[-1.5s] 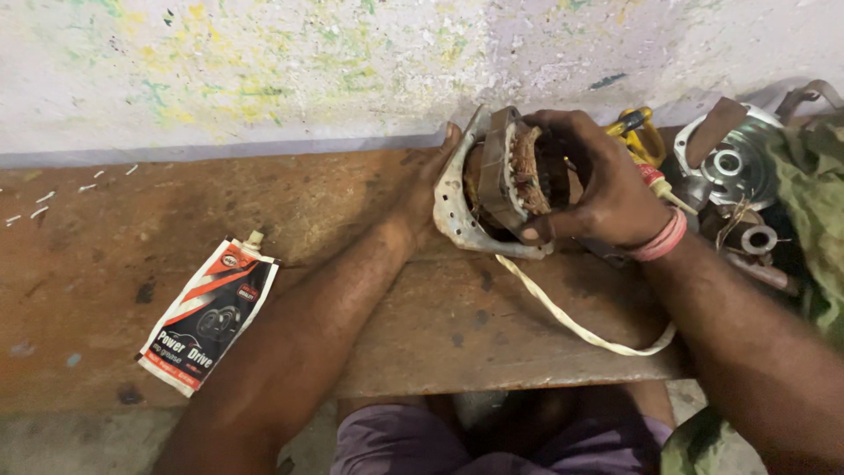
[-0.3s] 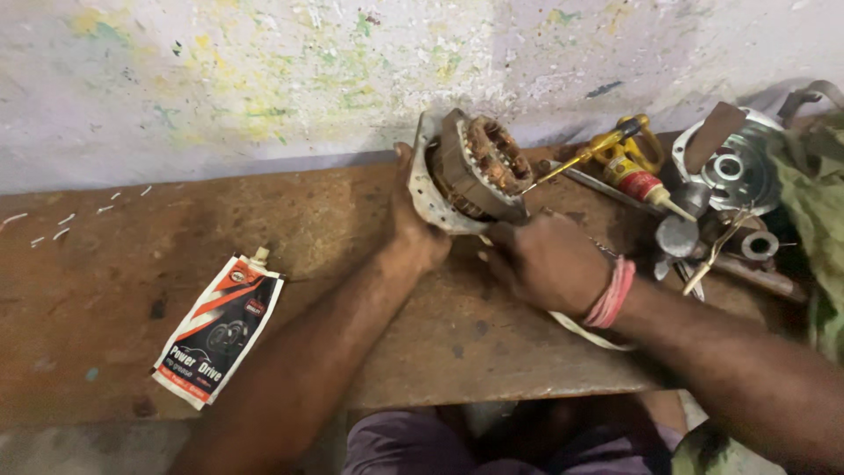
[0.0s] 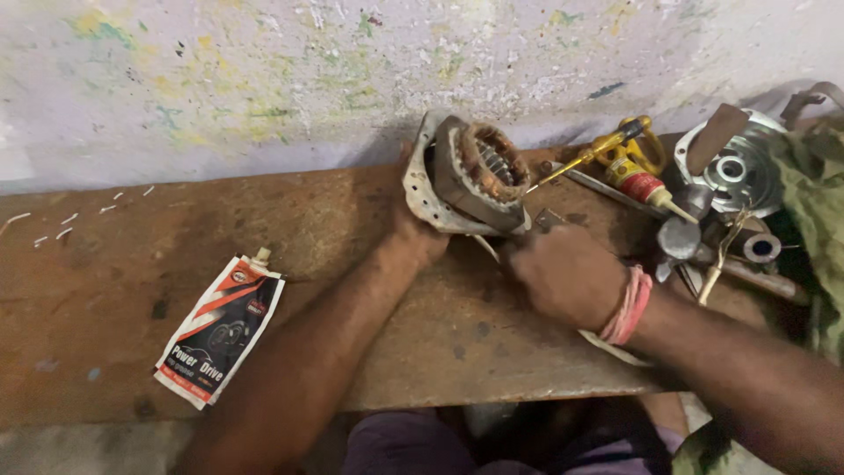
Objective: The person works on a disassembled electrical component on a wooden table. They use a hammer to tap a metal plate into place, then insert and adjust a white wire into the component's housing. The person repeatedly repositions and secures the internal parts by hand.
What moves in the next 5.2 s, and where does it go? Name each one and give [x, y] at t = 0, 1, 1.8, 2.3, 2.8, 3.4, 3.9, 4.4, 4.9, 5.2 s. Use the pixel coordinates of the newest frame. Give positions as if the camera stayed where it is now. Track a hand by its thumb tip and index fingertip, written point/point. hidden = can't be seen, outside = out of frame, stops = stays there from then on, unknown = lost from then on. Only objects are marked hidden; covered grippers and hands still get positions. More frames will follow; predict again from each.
motor stator with metal end plate: [468, 174] [478, 179] [481, 183] [474, 182] [480, 179] [479, 187] stops
white sleeved wire: [600, 343] [565, 341] stops
left hand: [408, 143]/[455, 130] [430, 145]/[492, 142] [434, 144]/[506, 144] [427, 140]/[490, 140] [437, 136]/[494, 142] [437, 156]/[440, 151] [440, 161]/[449, 164] stops
right hand: [534, 275]/[536, 270] [495, 254]/[514, 124] [508, 249]/[513, 123] [510, 247]/[498, 121] [496, 236]/[505, 126] [490, 238]/[493, 134] [499, 240]/[480, 143] [510, 243]/[482, 147] [520, 247]/[485, 145] [508, 247]/[484, 146]

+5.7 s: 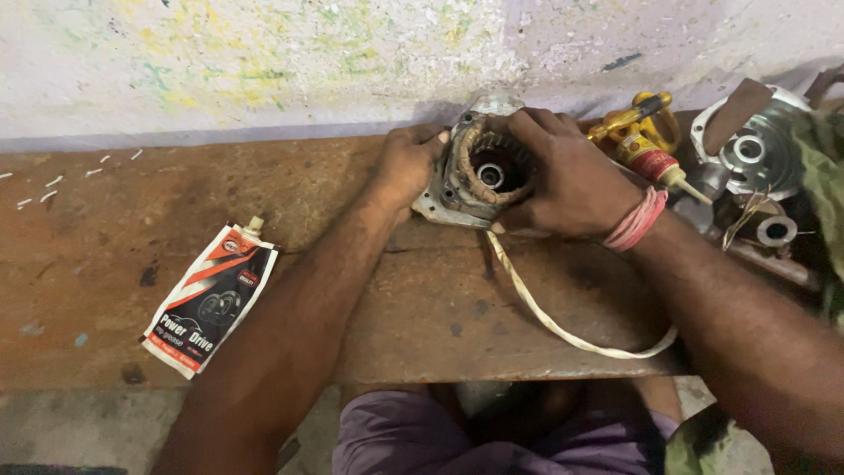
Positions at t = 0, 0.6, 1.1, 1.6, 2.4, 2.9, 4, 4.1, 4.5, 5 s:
motor stator with metal end plate: [484, 166] [484, 171] [511, 170] [506, 155] [496, 150] [498, 149] [490, 161] [488, 163] [492, 161] [494, 136]
left hand: [445, 135]/[458, 138] [445, 137]/[448, 138] [507, 234]/[530, 125] [505, 219]/[500, 88] [498, 197]/[469, 89] [508, 199]/[477, 85] [435, 114]/[418, 137] [436, 105]/[425, 129] [442, 117]/[445, 146] [432, 112]/[441, 119]
right hand: [505, 230]/[495, 126] [506, 233]/[489, 120] [566, 171]/[555, 144] [561, 145]/[552, 142] [559, 139]/[560, 116] [558, 137]/[560, 118] [545, 140]/[561, 146] [536, 159]/[545, 149] [548, 194]/[547, 147] [547, 183]/[556, 121]

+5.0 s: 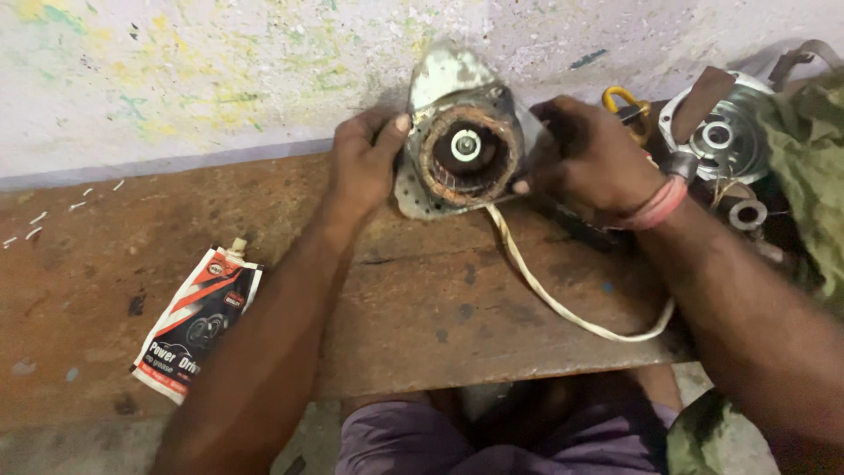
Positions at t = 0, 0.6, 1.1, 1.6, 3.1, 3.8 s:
motor stator with metal end plate: [466, 141] [479, 138] [451, 171] [461, 169] [456, 136] [456, 138]
white sleeved wire: [562, 311] [562, 311] [562, 311] [562, 311] [547, 293] [527, 299]
left hand: [403, 121]/[415, 128] [424, 143]/[422, 123] [392, 133]/[399, 154] [467, 243]/[455, 133] [459, 197]/[430, 114] [457, 196]/[442, 122]
right hand: [520, 185]/[525, 123] [530, 146]/[553, 125] [508, 167]/[513, 101] [503, 159]/[525, 131] [477, 181]/[480, 167] [472, 181]/[473, 175]

